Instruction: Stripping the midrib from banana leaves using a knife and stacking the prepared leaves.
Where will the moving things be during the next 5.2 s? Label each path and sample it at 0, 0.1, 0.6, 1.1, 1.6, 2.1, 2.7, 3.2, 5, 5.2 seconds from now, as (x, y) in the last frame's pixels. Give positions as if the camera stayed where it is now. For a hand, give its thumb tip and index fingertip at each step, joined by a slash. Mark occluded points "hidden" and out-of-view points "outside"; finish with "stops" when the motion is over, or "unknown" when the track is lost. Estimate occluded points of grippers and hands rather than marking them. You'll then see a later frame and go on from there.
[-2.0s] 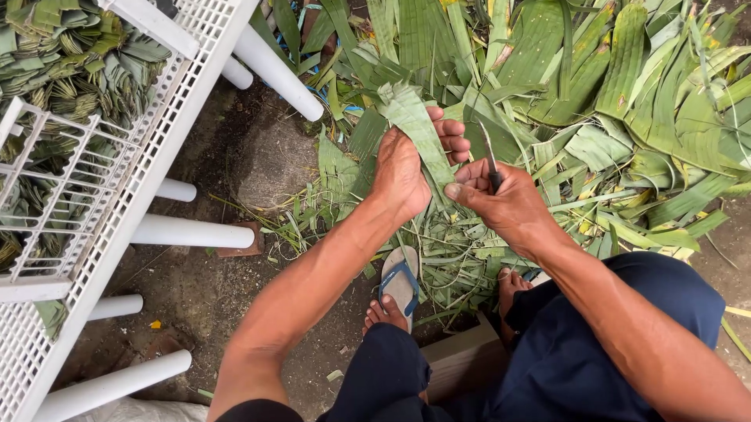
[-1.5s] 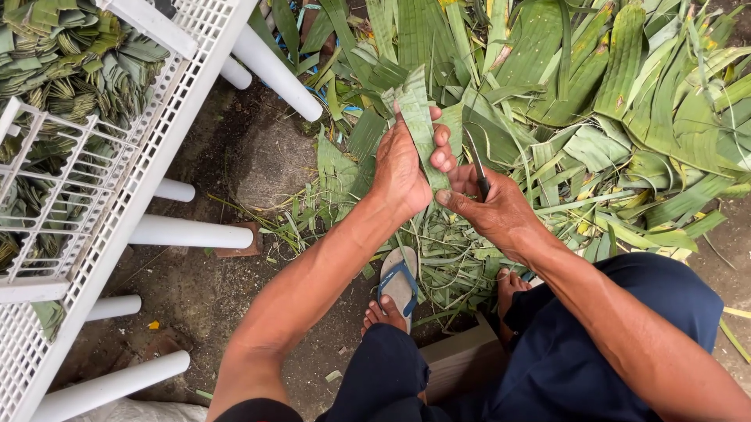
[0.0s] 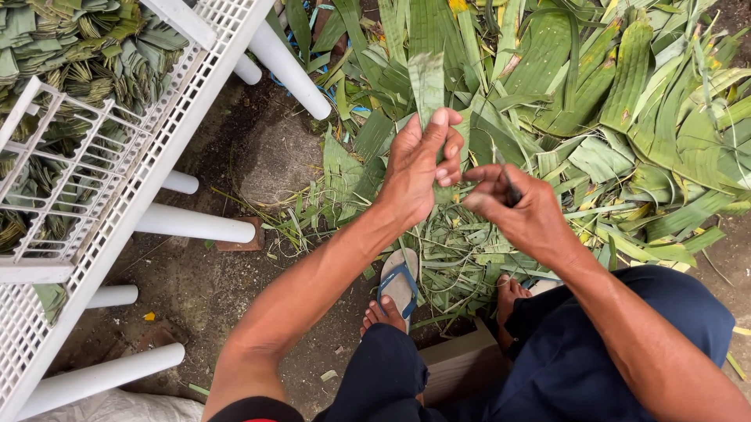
small black-handled knife: (508, 185) (516, 157) (521, 191) (519, 189) (491, 184) (494, 182) (503, 171) (511, 161) (595, 130) (600, 147)
bundle of narrow banana leaf strips: (429, 105) (443, 113) (492, 165) (490, 171) (473, 186) (474, 179) (413, 164) (472, 171) hidden hidden
left hand: (440, 112)/(459, 118) (451, 127)/(467, 136) (488, 181)/(493, 204) (485, 184)/(489, 206) (470, 155)/(491, 199) (478, 178)/(480, 203) (416, 148)/(429, 158) (458, 161)/(473, 143) unknown
right hand: (468, 202)/(468, 180) (517, 165)/(484, 161) (526, 177)/(499, 160) (522, 179)/(502, 162) (502, 187)/(480, 152) (498, 189)/(498, 149) (623, 144)/(627, 114) (476, 172)/(482, 171) (585, 147)/(564, 138) (600, 166)/(574, 159)

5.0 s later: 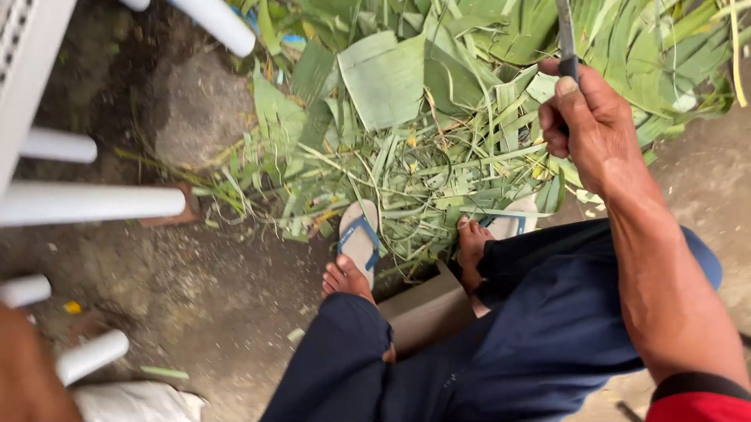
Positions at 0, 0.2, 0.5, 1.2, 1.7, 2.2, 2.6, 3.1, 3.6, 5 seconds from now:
small black-handled knife: (568, 61) (569, 85) (529, 125) (444, 120) (445, 149) stops
wide pale green banana leaf sheet: (383, 81) (383, 81) (383, 81) (383, 81) (383, 81) (362, 58) (379, 20) (424, 39) (432, 75) (325, 65)
right hand: (563, 83)/(538, 72) (576, 105)/(546, 97) (537, 153)/(532, 149) (451, 135)/(458, 129) (408, 70)/(432, 28) (386, 33)/(389, 40) outside (518, 60)/(526, 52) (481, 92)/(479, 76) (528, 33)/(483, 56)

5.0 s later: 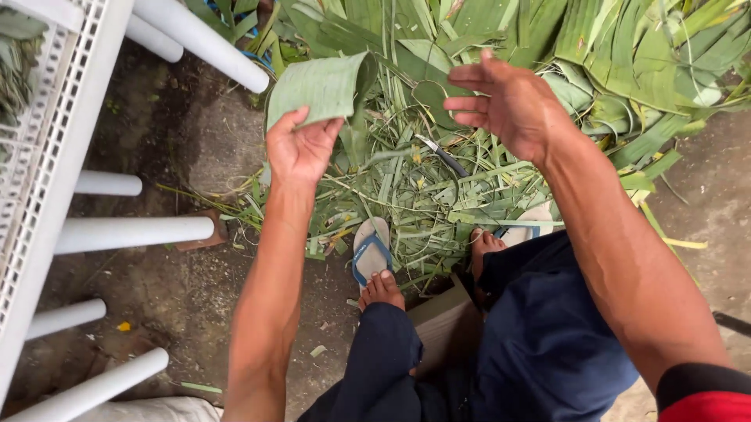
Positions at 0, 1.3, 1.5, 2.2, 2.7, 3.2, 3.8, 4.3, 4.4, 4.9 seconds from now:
wide pale green banana leaf sheet: (317, 94) (401, 104) (412, 90) (425, 84) (376, 92) (372, 89) (358, 85) (365, 84) (379, 88) (373, 96)
left hand: (310, 109)/(311, 105) (389, 168)/(378, 178) (387, 174)/(380, 181) (378, 173)/(381, 169) (384, 143)/(376, 136) (378, 140)/(373, 127) (367, 133)/(357, 115) (372, 132)/(362, 111) (381, 146)/(372, 122) (373, 155)/(367, 135)
right hand: (486, 50)/(453, 74) (480, 36)/(466, 49) (506, 18)/(479, 28) (510, 20)/(496, 26) (455, 67)/(446, 69) (445, 71)/(437, 75) (417, 99)/(414, 93) (420, 98)/(417, 94) (436, 76)/(429, 72) (454, 56)/(443, 64)

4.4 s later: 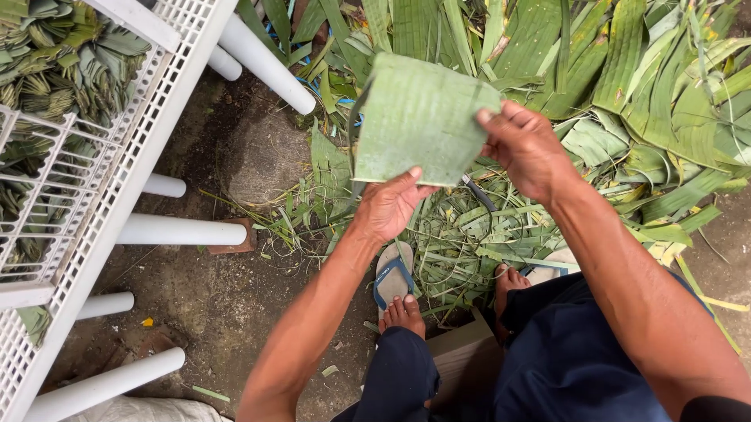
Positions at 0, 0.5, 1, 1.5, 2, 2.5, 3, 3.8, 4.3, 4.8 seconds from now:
wide pale green banana leaf sheet: (422, 120) (415, 126) (409, 128) (415, 133) (385, 116) (394, 111) (398, 110) (399, 114) (408, 111) (424, 103)
left hand: (421, 173)/(413, 150) (410, 181)/(406, 162) (406, 177)/(403, 163) (403, 189)/(401, 189) (381, 171)/(377, 160) (394, 158)/(388, 145) (402, 159)/(395, 141) (397, 161)/(390, 142) (405, 162)/(398, 138) (407, 153)/(411, 124)
right hand: (482, 114)/(474, 110) (501, 97)/(489, 104) (465, 135)/(468, 130) (498, 84)/(494, 94) (446, 130)/(444, 127) (441, 132)/(442, 130) (443, 131)/(446, 134) (445, 135)/(445, 136) (449, 123)/(454, 132) (511, 87)/(501, 109)

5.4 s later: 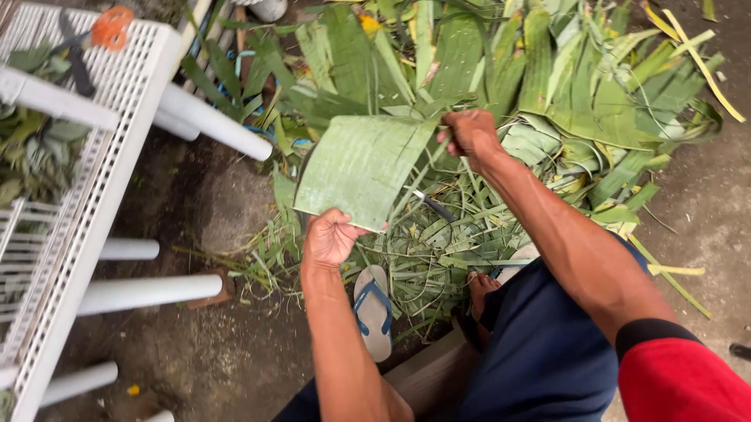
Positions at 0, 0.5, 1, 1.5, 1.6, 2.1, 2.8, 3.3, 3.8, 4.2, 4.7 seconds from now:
wide pale green banana leaf sheet: (361, 168) (356, 205) (372, 186) (389, 202) (388, 204) (389, 200) (369, 203) (385, 201) (397, 186) (342, 224) (377, 211)
narrow banana leaf strip: hidden hidden hidden hidden hidden hidden (408, 195) (433, 206) (466, 179) (417, 188) (427, 203)
left hand: (348, 222)/(348, 200) (362, 243)/(357, 235) (383, 222)/(372, 209) (401, 233)/(385, 219) (394, 231)/(377, 215) (404, 232)/(388, 222) (372, 212)/(378, 213) (391, 221)/(391, 213) (388, 241)/(363, 217) (355, 237)/(356, 268) (380, 221)/(383, 212)
right hand: (447, 120)/(442, 125) (474, 112)/(464, 124) (412, 185)/(413, 181) (425, 199)/(426, 182) (426, 197)/(427, 179) (416, 207)/(416, 170) (408, 241)/(398, 224) (426, 197)/(420, 193) (519, 104)/(521, 107) (563, 91)/(557, 94) (417, 199)/(416, 205)

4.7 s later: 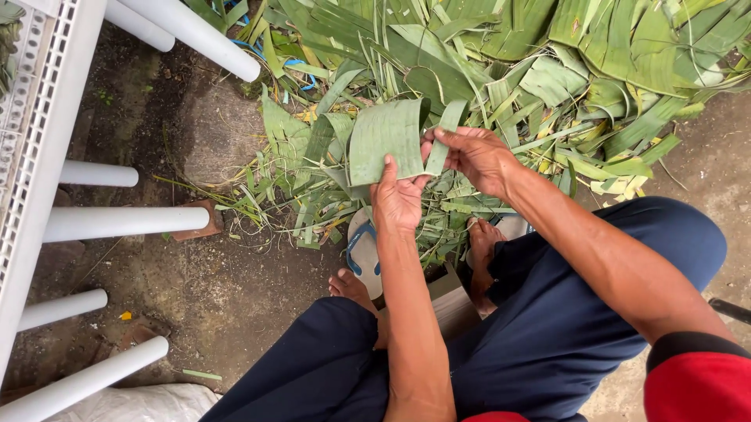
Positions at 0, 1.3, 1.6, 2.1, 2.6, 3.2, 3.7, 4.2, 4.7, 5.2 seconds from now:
wide pale green banana leaf sheet: (386, 141) (409, 120) (409, 114) (412, 115) (408, 113) (408, 111) (396, 103) (315, 88) (351, 119) (347, 156)
narrow banana leaf strip: (445, 135) (469, 92) (468, 92) (466, 97) (462, 97) (531, 57) (550, 36) (569, 85) (468, 97) (434, 119)
left hand: (389, 152)/(393, 143) (415, 144)/(392, 128) (413, 144)/(392, 129) (413, 144)/(391, 130) (412, 143)/(388, 127) (401, 162)/(387, 133) (381, 155)/(366, 127) (322, 120)/(320, 107) (360, 138)/(350, 127) (358, 166)/(361, 160)
right hand: (434, 129)/(431, 137) (445, 130)/(453, 129) (447, 129)/(457, 132) (445, 130)/(455, 135) (433, 126)/(443, 136) (481, 83)/(498, 89) (505, 69)/(509, 67) (550, 92)/(555, 100) (450, 82)/(427, 111) (392, 139)/(404, 139)

